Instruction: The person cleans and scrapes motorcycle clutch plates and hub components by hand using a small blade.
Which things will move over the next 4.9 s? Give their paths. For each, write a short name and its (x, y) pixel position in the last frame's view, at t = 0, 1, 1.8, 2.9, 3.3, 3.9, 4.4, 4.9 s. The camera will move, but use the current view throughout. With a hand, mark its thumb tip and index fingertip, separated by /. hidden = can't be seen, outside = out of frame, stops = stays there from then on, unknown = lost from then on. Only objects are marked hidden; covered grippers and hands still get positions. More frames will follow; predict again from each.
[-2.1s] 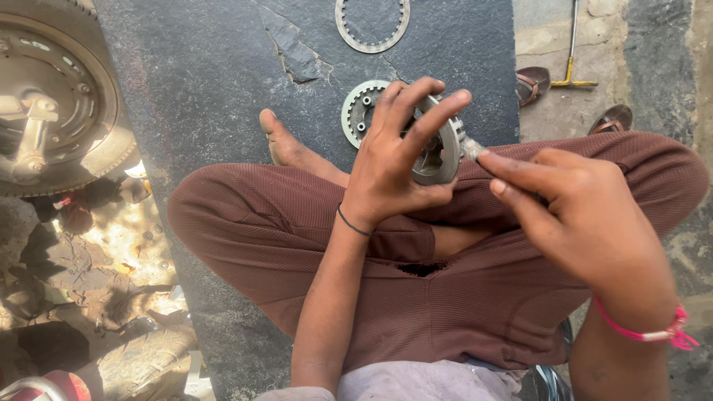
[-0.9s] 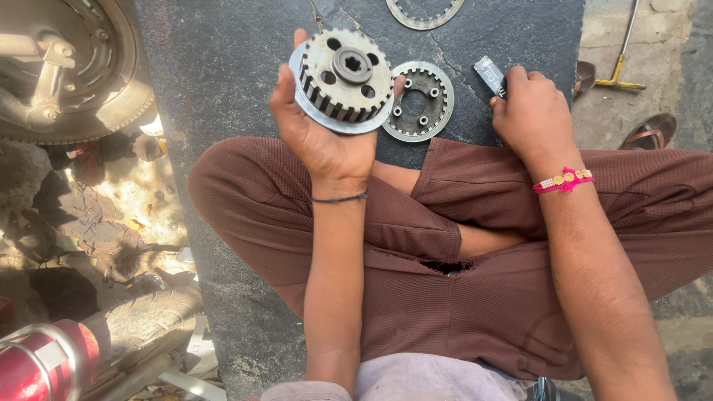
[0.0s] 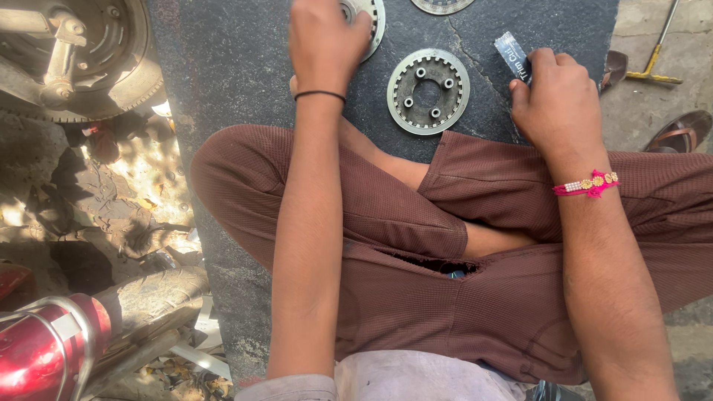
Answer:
clutch pressure plate with four posts: (429, 91) (446, 111) (495, 118) (456, 128) (458, 129) (503, 134) (505, 143) (504, 157)
small black scraper blade: (517, 61) (527, 60) (618, 62) (504, 189) (509, 175) (521, 161) (515, 178) (518, 192)
left hand: (362, 18)/(341, 13) (447, 70)/(426, 78) (415, 75)/(480, 70) (408, 161)/(434, 75) (399, 156)/(423, 65) (402, 144)/(442, 67) (418, 145)/(457, 59) (432, 138)/(481, 50)
right hand: (514, 83)/(534, 62) (521, 78)/(532, 65) (637, 20)/(636, 7) (491, 211)/(512, 169) (494, 196)/(517, 158) (505, 191)/(531, 151) (500, 201)/(527, 162) (498, 207)/(527, 169)

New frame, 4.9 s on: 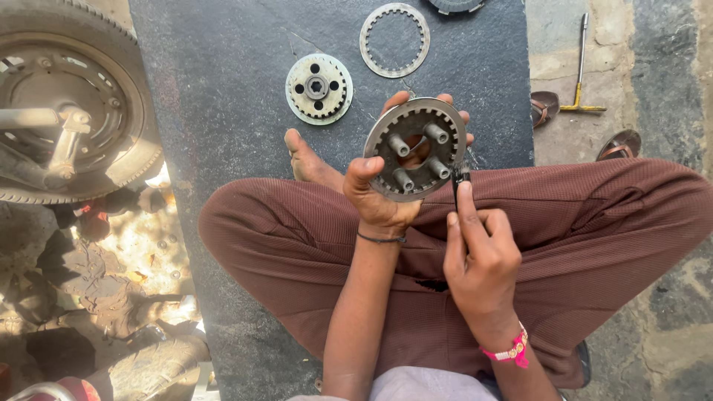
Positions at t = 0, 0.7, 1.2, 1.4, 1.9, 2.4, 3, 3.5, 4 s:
clutch pressure plate with four posts: (416, 149) (431, 162) (436, 182) (452, 190) (447, 185) (453, 190) (447, 180) (445, 182) (454, 194)
small black scraper blade: (460, 196) (482, 186) (519, 185) (517, 178) (526, 203) (516, 186) (527, 193) (521, 186) (514, 162)
left hand: (382, 161)/(407, 96) (395, 150)/(445, 112) (396, 131)/(469, 135) (407, 123)/(484, 144) (394, 119)/(484, 141) (431, 133)/(478, 149) (417, 130)/(468, 137) (417, 132)/(460, 139) (434, 144)/(478, 157)
right hand: (449, 213)/(460, 176) (483, 211)/(489, 174) (510, 204)/(503, 168) (511, 197)/(502, 159) (516, 219)/(519, 186) (506, 208)/(505, 172) (521, 216)/(528, 185) (516, 210)/(521, 176) (513, 187)/(516, 154)

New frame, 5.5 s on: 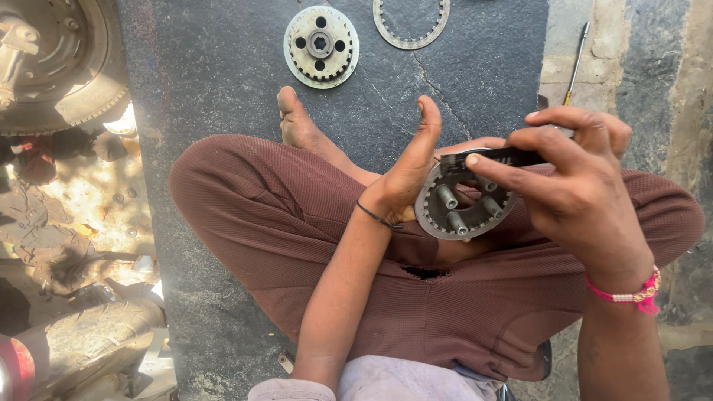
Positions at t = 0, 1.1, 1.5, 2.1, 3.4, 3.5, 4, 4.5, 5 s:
clutch pressure plate with four posts: (466, 200) (471, 190) (459, 152) (458, 157) (439, 153) (437, 150) (449, 153) (445, 158) (455, 162)
small black scraper blade: (499, 157) (495, 144) (509, 224) (474, 216) (451, 197) (438, 199) (443, 197) (440, 202) (450, 186)
left hand: (417, 107)/(507, 147) (407, 96)/(515, 128) (379, 81)/(493, 94) (376, 86)/(493, 102) (391, 116)/(440, 93) (387, 112)/(438, 90) (401, 123)/(448, 96) (405, 120)/(448, 98) (419, 127)/(459, 107)
right hand: (518, 179)/(474, 163) (504, 158)/(461, 165) (518, 238)/(516, 214) (486, 235)/(457, 205) (445, 218)/(451, 183) (438, 228)/(442, 194) (443, 222)/(450, 184) (432, 231)/(442, 194) (441, 223)/(450, 184)

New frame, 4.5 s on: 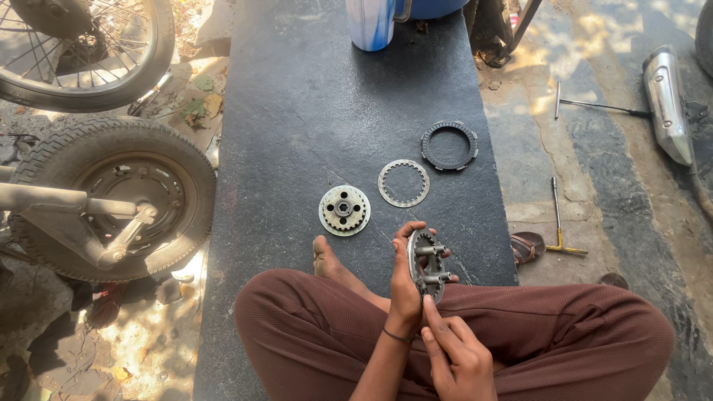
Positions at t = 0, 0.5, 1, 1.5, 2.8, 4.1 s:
clutch pressure plate with four posts: (427, 266) (434, 269) (430, 262) (403, 246) (441, 233) (424, 243)
small black scraper blade: (427, 301) (432, 287) (426, 288) hidden hidden (412, 269)
left hand: (393, 240)/(422, 225) (404, 244)/(431, 231) (400, 239)/(428, 225) (374, 224)/(397, 208) (413, 215)/(433, 205) (390, 220)/(427, 210)
right hand: (425, 327)/(427, 293) (430, 319)/(432, 285) (426, 315)/(425, 282) (405, 287)/(404, 258) (377, 259)/(373, 235) (410, 300)/(410, 268)

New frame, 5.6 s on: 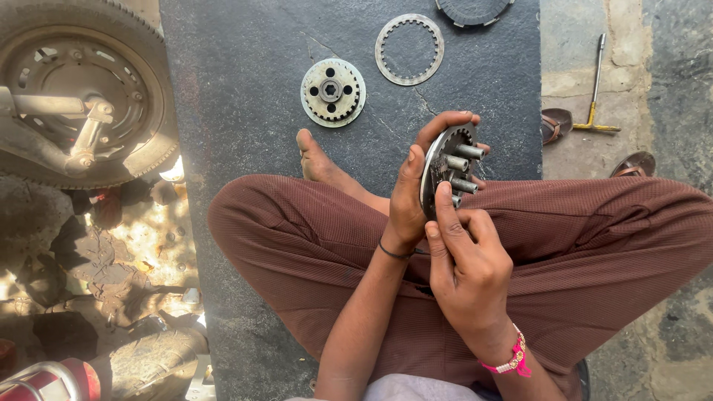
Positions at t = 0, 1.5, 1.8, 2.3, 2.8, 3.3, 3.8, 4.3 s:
clutch pressure plate with four posts: (450, 170) (411, 133) (413, 130) (413, 126) (418, 137) stops
small black scraper blade: (444, 187) (486, 117) (488, 114) (485, 110) (482, 109) (483, 107) (483, 107) (485, 131)
black clutch friction ring: (474, 6) (474, 6) (474, 6) (474, 6) (474, 6) (474, 6) outside (432, 5)
left hand: (410, 147)/(459, 121) (381, 112)/(397, 109) (383, 104)/(395, 107) (396, 104)/(372, 109) (401, 98)/(372, 98) (428, 11)/(418, 23) outside/(434, 5) outside
right hand: (432, 225)/(441, 186) (487, 130)/(497, 108) (486, 128)/(497, 105) (485, 125)/(494, 103) (484, 125)/(491, 102) (486, 120)/(493, 100) (485, 121)/(493, 101) (485, 144)/(493, 124)

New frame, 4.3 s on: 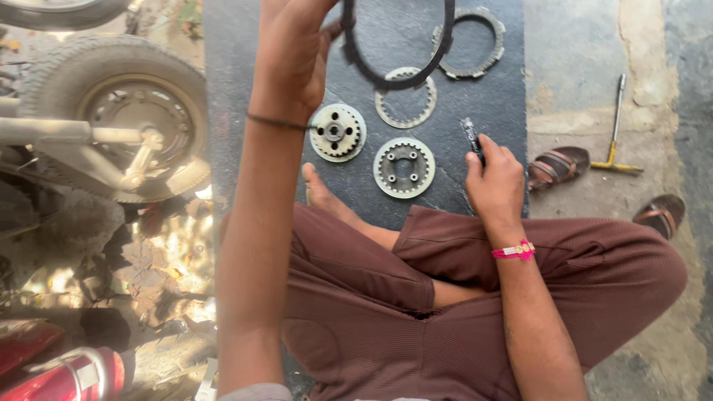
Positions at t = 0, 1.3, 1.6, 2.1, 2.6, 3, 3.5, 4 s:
small black scraper blade: (474, 141) (438, 237) (419, 232) (407, 232) (408, 230) (408, 229) (412, 218) (409, 235)
black clutch friction ring: (398, 28) (393, 143) (394, 145) (389, 143) (386, 144) (390, 149) (387, 154) (379, 146)
left hand: outside (322, 149)/(377, 92) (325, 156)/(381, 92) (328, 159)/(373, 93) (334, 173)/(372, 99) (343, 184)/(381, 102) (337, 180)/(372, 109) (318, 163)/(361, 102)
right hand: (472, 154)/(483, 135) (437, 238)/(442, 208) (411, 238)/(419, 206) (401, 242)/(410, 211) (402, 243)/(409, 211) (402, 244)/(410, 214) (405, 233)/(416, 202) (407, 248)/(412, 219)

